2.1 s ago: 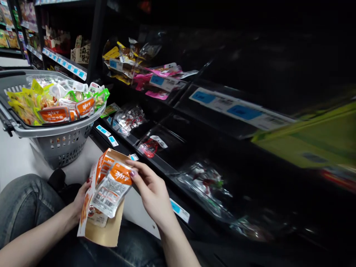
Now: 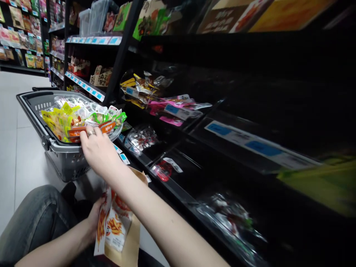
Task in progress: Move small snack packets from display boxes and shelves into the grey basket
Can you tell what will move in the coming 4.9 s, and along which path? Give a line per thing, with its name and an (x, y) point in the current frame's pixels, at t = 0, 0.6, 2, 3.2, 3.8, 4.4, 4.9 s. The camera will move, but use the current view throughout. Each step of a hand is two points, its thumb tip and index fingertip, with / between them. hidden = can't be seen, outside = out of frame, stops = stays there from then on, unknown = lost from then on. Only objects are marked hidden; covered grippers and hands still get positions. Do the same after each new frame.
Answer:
orange and white cardboard display box: (118, 219) (117, 222) (117, 220) (123, 204) (119, 218) stops
orange and white snack packet: hidden (121, 223) (161, 224) (83, 131) (77, 134) stops
orange and white snack packet: hidden hidden (119, 219) (121, 210) (119, 211) (121, 218) (143, 213)
left hand: (108, 195)/(121, 201) (111, 202)/(124, 209) (110, 200)/(124, 210) (109, 194)/(124, 202) (108, 194)/(122, 198) (109, 200)/(122, 203) (110, 199)/(123, 206)
right hand: (87, 140)/(84, 139) (130, 216)/(132, 207) (173, 198)/(172, 202) (94, 133)/(92, 132) (89, 136)/(84, 128) (123, 212)/(128, 197) (155, 198)/(157, 199)

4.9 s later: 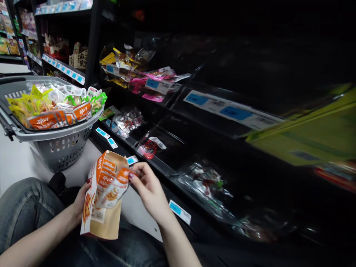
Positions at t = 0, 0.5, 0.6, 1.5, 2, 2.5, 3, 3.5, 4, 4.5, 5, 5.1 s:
orange and white cardboard display box: (102, 199) (104, 200) (105, 198) (108, 188) (105, 197) (104, 197) (102, 200) (108, 189) (109, 184) (107, 187) (105, 198) (105, 201)
orange and white snack packet: (115, 188) (138, 179) (133, 152) (50, 120) (44, 120) stops
orange and white snack packet: hidden (104, 199) (103, 199) (106, 192) (95, 193) (117, 185) (204, 223) (102, 121) (68, 119) stops
right hand: (131, 173)/(132, 174) (152, 158)/(154, 158) (152, 145)/(156, 142) (71, 116)/(67, 122) (112, 167)/(112, 165) (121, 182)/(123, 185) (187, 175)/(174, 177) (116, 121)/(109, 120) (76, 118)/(72, 120) (72, 119)/(67, 118) (114, 182)/(114, 171) (112, 182)/(114, 175)

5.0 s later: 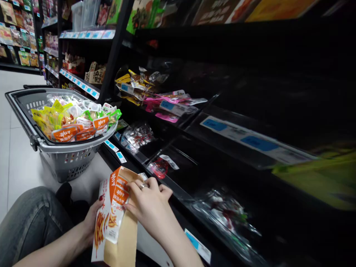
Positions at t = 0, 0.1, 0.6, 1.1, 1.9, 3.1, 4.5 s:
orange and white cardboard display box: (116, 220) (115, 222) (113, 216) (113, 219) (117, 211) (116, 216) (112, 218)
orange and white snack packet: (115, 215) (116, 216) (120, 213) (195, 248) (95, 129) (84, 135) (84, 135)
orange and white snack packet: hidden hidden hidden (112, 212) (115, 214) (109, 210) outside
right hand: (127, 202)/(128, 191) (124, 203)/(126, 194) (123, 196)/(126, 201) (182, 193)/(181, 206) (112, 125)/(106, 128) (119, 164)/(119, 166) (207, 228)/(184, 226)

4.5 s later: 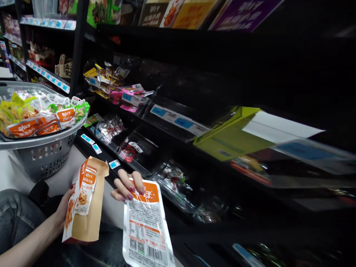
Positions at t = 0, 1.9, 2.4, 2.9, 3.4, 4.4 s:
orange and white cardboard display box: (85, 202) (89, 194) (91, 193) (89, 197) (88, 208) (89, 210)
orange and white snack packet: (146, 225) (103, 165) (66, 115) (50, 127) (50, 127) hidden
orange and white snack packet: (85, 193) (87, 198) (89, 194) (88, 192) (89, 196) (90, 205)
left hand: (79, 189)/(90, 195) (78, 185)/(94, 189) (78, 184)/(92, 188) (78, 184)/(92, 188) (81, 190)/(89, 194) (82, 191)/(94, 197)
right hand: (143, 187)/(135, 191) (118, 152)/(120, 151) (80, 110)/(76, 110) (83, 118)/(80, 115) (88, 194)/(89, 181) (93, 204)/(92, 184)

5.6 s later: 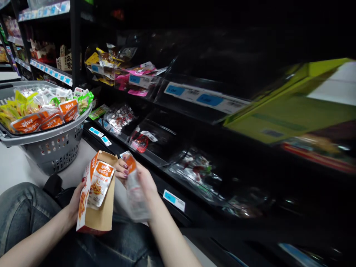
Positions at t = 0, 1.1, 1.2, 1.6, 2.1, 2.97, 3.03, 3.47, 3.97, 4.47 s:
orange and white cardboard display box: (97, 194) (100, 187) (101, 186) (101, 186) (99, 191) (97, 198) (96, 195) (96, 196) (100, 193) (104, 184)
orange and white snack packet: (133, 187) (79, 101) (74, 102) (70, 112) (68, 113) hidden hidden hidden hidden hidden
orange and white snack packet: (100, 184) (102, 183) (103, 181) (104, 182) (102, 181) (107, 172) (115, 167) (153, 186) (104, 164) (82, 105)
left hand: (89, 181)/(103, 186) (88, 177)/(106, 178) (88, 176)/(105, 177) (89, 177)/(105, 179) (89, 179)/(103, 182) (89, 180)/(103, 184) (88, 180)/(103, 185) (90, 183)/(101, 189) (91, 180)/(104, 182) (91, 179)/(105, 183)
right hand: (127, 162)/(127, 160) (96, 96)/(95, 95) (91, 96)/(90, 95) (83, 106)/(76, 109) (91, 111)/(82, 108) (119, 158)/(120, 159) (125, 157)/(123, 157) (142, 151)/(138, 155) (118, 157)/(117, 151) (92, 102)/(89, 103)

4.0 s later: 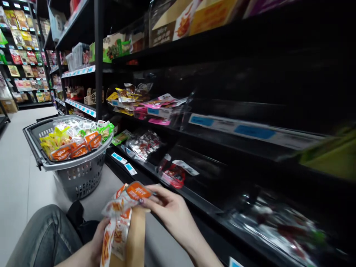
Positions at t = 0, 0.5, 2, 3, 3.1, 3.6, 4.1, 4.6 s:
orange and white cardboard display box: (123, 236) (128, 224) (123, 242) (123, 244) (125, 240) (128, 221) (128, 218) (129, 221)
orange and white snack packet: (126, 200) (105, 137) hidden hidden hidden hidden hidden hidden
orange and white snack packet: hidden hidden (121, 237) (144, 214) (147, 193) (112, 127) (103, 121) (106, 129)
left hand: (113, 216)/(129, 222) (113, 215)/(130, 223) (112, 219)/(125, 225) (113, 221)/(129, 232) (114, 220)/(129, 231) (111, 214)/(129, 220) (112, 211)/(127, 215) (113, 213)/(128, 218)
right hand: (141, 194)/(140, 187) (114, 134)/(111, 135) (123, 223)/(121, 209) (159, 199)/(161, 198) (161, 182)/(162, 181) (122, 117)/(118, 117) (111, 116)/(111, 115) (114, 125)/(112, 125)

